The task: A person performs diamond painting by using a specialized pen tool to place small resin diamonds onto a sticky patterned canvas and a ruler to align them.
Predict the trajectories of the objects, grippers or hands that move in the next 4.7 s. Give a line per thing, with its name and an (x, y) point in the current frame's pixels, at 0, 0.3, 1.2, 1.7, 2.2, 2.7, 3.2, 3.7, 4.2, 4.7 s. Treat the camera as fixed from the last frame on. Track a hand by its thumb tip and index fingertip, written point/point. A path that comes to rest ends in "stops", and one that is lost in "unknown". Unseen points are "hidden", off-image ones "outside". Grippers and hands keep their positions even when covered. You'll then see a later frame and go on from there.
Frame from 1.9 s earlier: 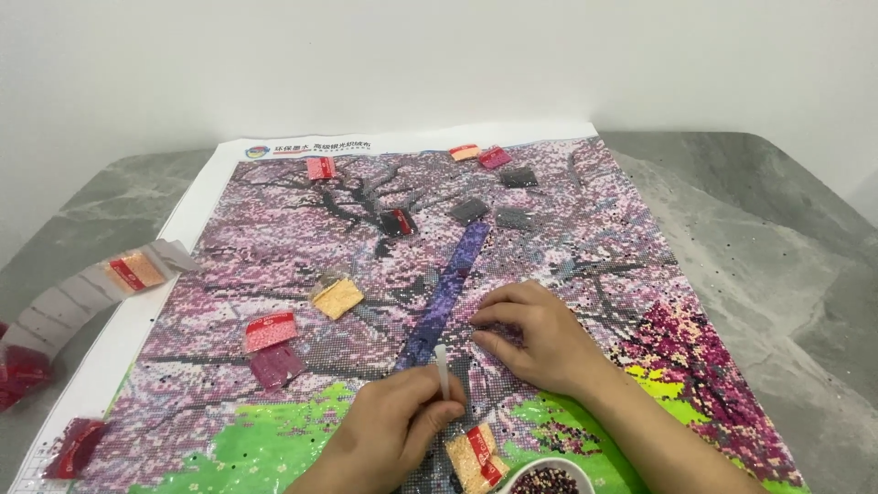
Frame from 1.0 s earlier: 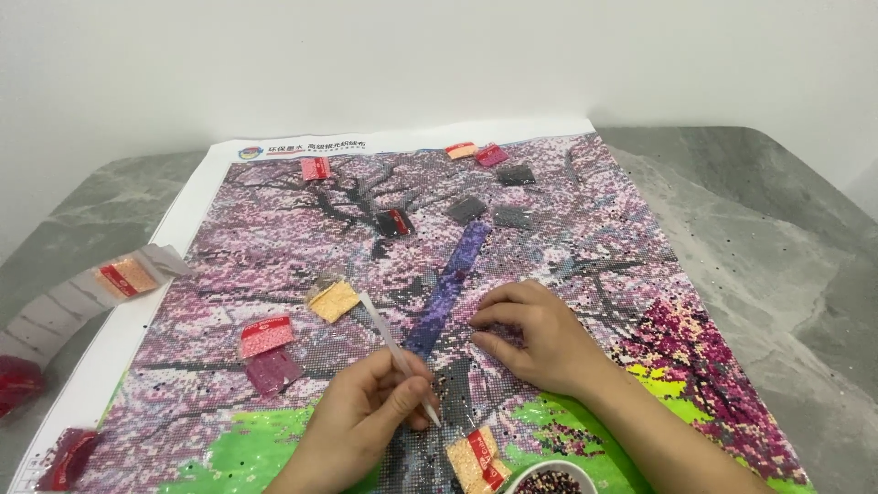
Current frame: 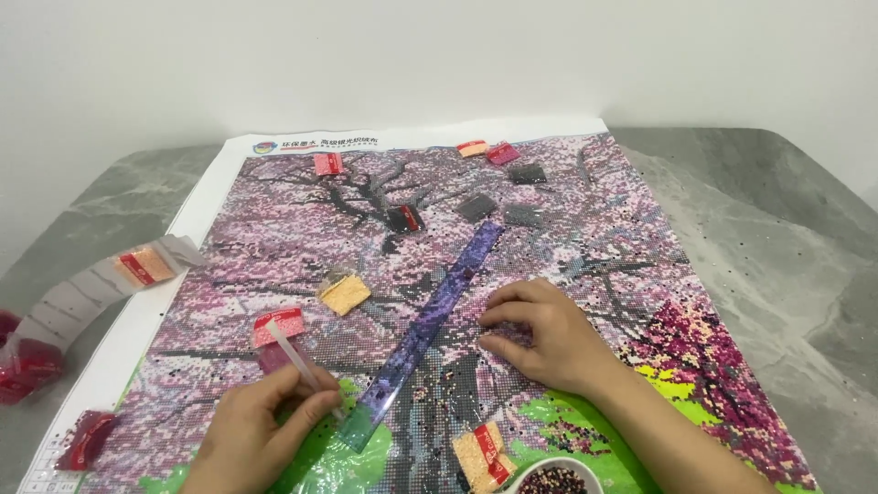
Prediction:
translucent white diamond painting pen: (305, 370) (307, 377) (397, 369) (402, 376) (399, 372) (397, 373) (399, 374) (401, 383) (378, 390) (412, 413)
translucent purple ruler: (424, 331) (424, 331) (424, 331) (424, 331) (424, 331) (424, 331) (424, 331) (425, 347) (463, 340) (517, 292)
left hand: (335, 401)/(333, 401) (338, 408)/(338, 405) (426, 405)/(423, 403) (426, 406)/(422, 405) (426, 406)/(419, 405) (426, 405)/(419, 402) (426, 406)/(420, 407) (428, 416)/(421, 415) (410, 399)/(417, 420) (465, 449)/(468, 479)
right hand: (480, 343)/(479, 324) (493, 326)/(476, 319) (479, 349)/(473, 325) (480, 349)/(474, 326) (481, 349)/(474, 327) (480, 350)/(475, 327) (463, 325)/(413, 309) (451, 333)/(421, 321) (479, 341)/(474, 336) (518, 312)/(524, 309)

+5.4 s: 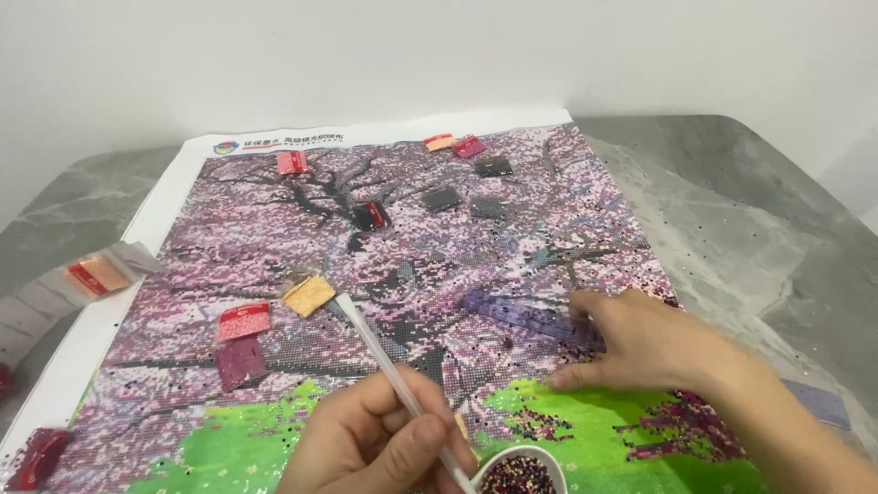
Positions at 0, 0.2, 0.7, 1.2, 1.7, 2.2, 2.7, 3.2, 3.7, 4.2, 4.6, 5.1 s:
translucent white diamond painting pen: (407, 397) (408, 395) (373, 389) (370, 385) (354, 383) (332, 376) (317, 375) (321, 375) (337, 387) (340, 393) (340, 391) (299, 373)
translucent purple ruler: (604, 339) (577, 340) (465, 338) (475, 333) (428, 397) (463, 350) (442, 435) (487, 397) (525, 355) (456, 344) (464, 276) (407, 398)
white duck-shaped spoon of beads: (519, 476) (519, 476) (519, 476) (519, 476) (519, 476) (519, 476) (496, 479) (561, 477) (569, 454) stops
peach bead packet with red stripe: (464, 432) (464, 432) (464, 432) (464, 432) (443, 462) (445, 378) (441, 380) (441, 380) (441, 380) (454, 355) (468, 282) (481, 283)
left hand: (443, 422)/(449, 427) (442, 420)/(449, 427) (403, 403)/(419, 416) (398, 399)/(410, 412) (384, 395)/(395, 404) (362, 389)/(377, 398) (342, 384)/(357, 398) (346, 384)/(358, 396) (363, 401)/(370, 413) (369, 406)/(373, 415) (369, 407)/(373, 418) (316, 385)/(333, 387)
right hand: (546, 389)/(579, 343) (511, 411)/(551, 344) (425, 416)/(457, 318) (439, 406)/(474, 327) (427, 473)/(448, 381) (441, 432)/(482, 353) outside/(479, 430) (497, 473)/(521, 402) (495, 393)/(528, 381) (459, 376)/(472, 337) (461, 299)/(484, 272) outside/(431, 379)

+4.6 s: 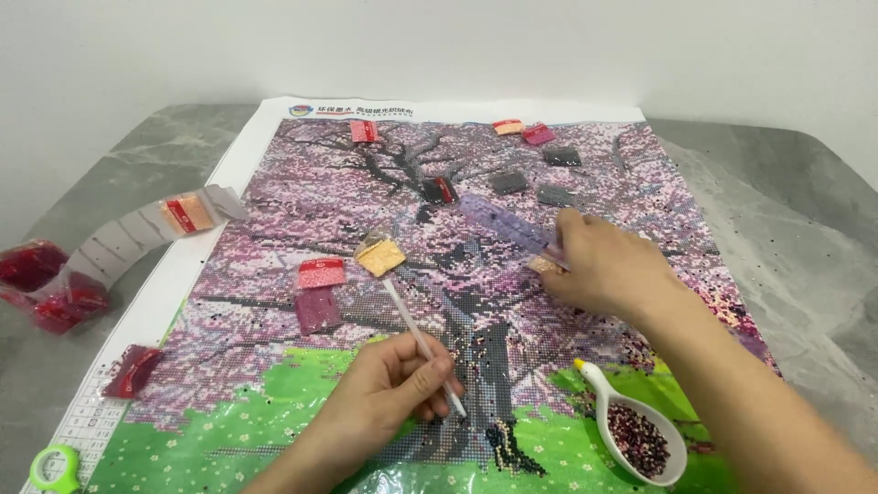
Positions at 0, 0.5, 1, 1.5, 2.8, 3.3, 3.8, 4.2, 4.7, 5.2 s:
translucent white diamond painting pen: (424, 346) (388, 323) (389, 327) (395, 330) (454, 372) (473, 391) (492, 408) (430, 355) (488, 476) (466, 473)
translucent purple ruler: (562, 251) (505, 357) (485, 317) (481, 327) (615, 332) (607, 336) stops
yellow bead packet: (380, 257) (380, 257) (381, 254) (384, 225) stops
left hand: (451, 364)/(452, 375) (406, 335)/(418, 341) (404, 339)/(417, 347) (414, 344)/(424, 353) (487, 400)/(479, 410) (503, 414)/(496, 416) (509, 419)/(497, 422) (474, 383)/(473, 388) (498, 450)/(492, 429) (496, 467)/(497, 421)
right hand: (541, 277)/(564, 254) (474, 485)/(508, 347) (455, 401)/(482, 295) (457, 417)/(480, 312) (584, 362)/(591, 380) (577, 362)/(588, 379) (576, 362)/(587, 378) (574, 359)/(586, 375) stops

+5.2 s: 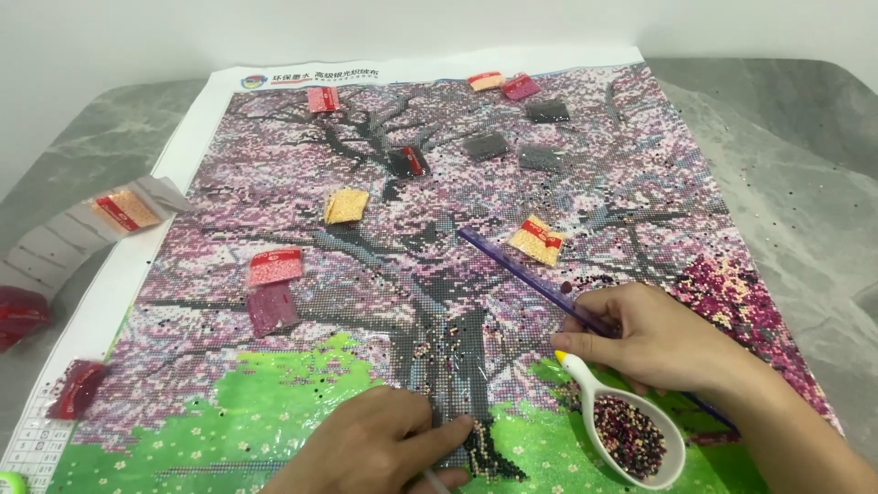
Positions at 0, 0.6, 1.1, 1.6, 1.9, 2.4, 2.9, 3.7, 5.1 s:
translucent white diamond painting pen: (436, 482) (358, 373) (303, 297) stops
translucent purple ruler: (587, 321) (609, 285) (552, 367) (429, 418) (462, 457) (471, 425) (484, 424) (455, 431) (446, 438)
left hand: (466, 477)/(468, 425) (359, 361)/(348, 311) outside/(392, 440) (377, 480)/(357, 463) outside outside/(455, 473) outside/(457, 481) outside outside
right hand: (552, 344)/(571, 361) (579, 322)/(592, 309) outside/(425, 427) (434, 414)/(457, 371) (480, 431)/(502, 373) (474, 416)/(512, 364) (493, 415)/(531, 361) (490, 393)/(534, 378) (495, 391)/(536, 376)

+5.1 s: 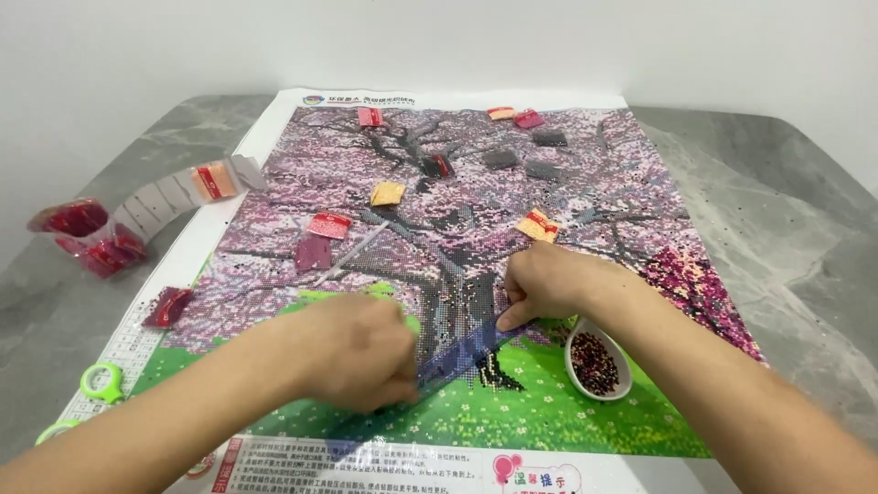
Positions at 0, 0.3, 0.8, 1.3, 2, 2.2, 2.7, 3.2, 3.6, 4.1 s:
translucent purple ruler: (466, 349) (472, 347) (483, 348) (473, 357) (487, 346) (478, 349) (471, 354) (476, 352) stops
left hand: (417, 397)/(380, 389) (422, 410)/(392, 392) (463, 408)/(425, 401) (426, 426)/(392, 418) (475, 381)/(474, 377) (412, 384)/(412, 387) (351, 274)/(350, 281) (420, 412)/(431, 299) (407, 387)/(425, 285) (400, 367)/(426, 281)
right hand: (503, 329)/(536, 314) (502, 332)/(541, 310) (517, 337)/(558, 309) (516, 334)/(559, 314) (529, 331)/(558, 327) (527, 333)/(556, 327) (527, 332)/(556, 328) (530, 333)/(560, 332) (538, 332)/(574, 334) (544, 333)/(579, 337)

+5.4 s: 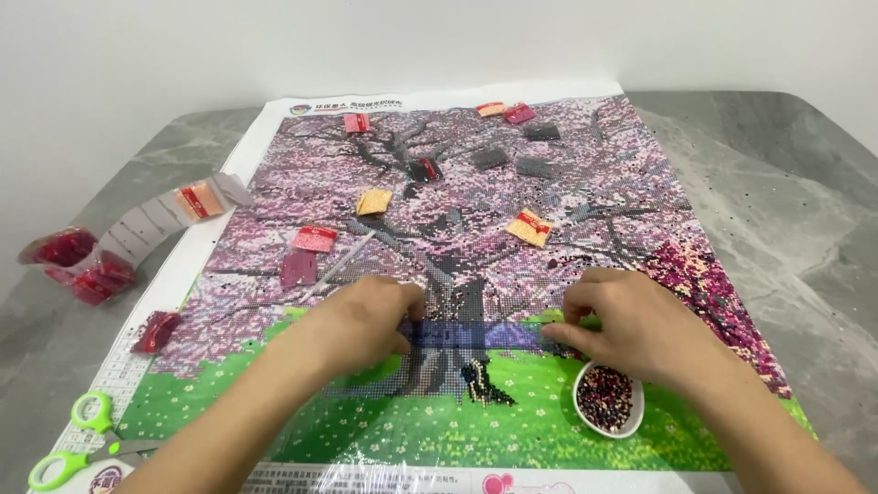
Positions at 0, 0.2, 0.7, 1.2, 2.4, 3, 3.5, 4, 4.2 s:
translucent white diamond painting pen: (344, 258) (344, 258) (344, 258) (344, 258) hidden (345, 264) (508, 413) (622, 377) (626, 381)
translucent purple ruler: (473, 335) (471, 335) (415, 279) (291, 277) (340, 272) stops
white duck-shaped spoon of beads: (606, 395) (606, 395) (606, 395) (607, 395) (551, 249) (535, 244) (538, 254) (583, 245) (585, 248)
left hand: (397, 359)/(408, 328) (402, 355)/(412, 322) (324, 314)/(324, 311) (255, 308)/(260, 283) (344, 288)/(333, 293) (363, 316)/(380, 307) (536, 436)/(551, 429) (623, 422)/(611, 414) (625, 424)/(608, 416)
right hand: (550, 335)/(577, 334) (551, 326)/(576, 324) (557, 310)/(576, 299) (626, 365)/(609, 358) (600, 252)/(588, 245) (585, 249)/(573, 234) (587, 241)/(574, 240) (630, 225)/(619, 231) (629, 226)/(619, 230)

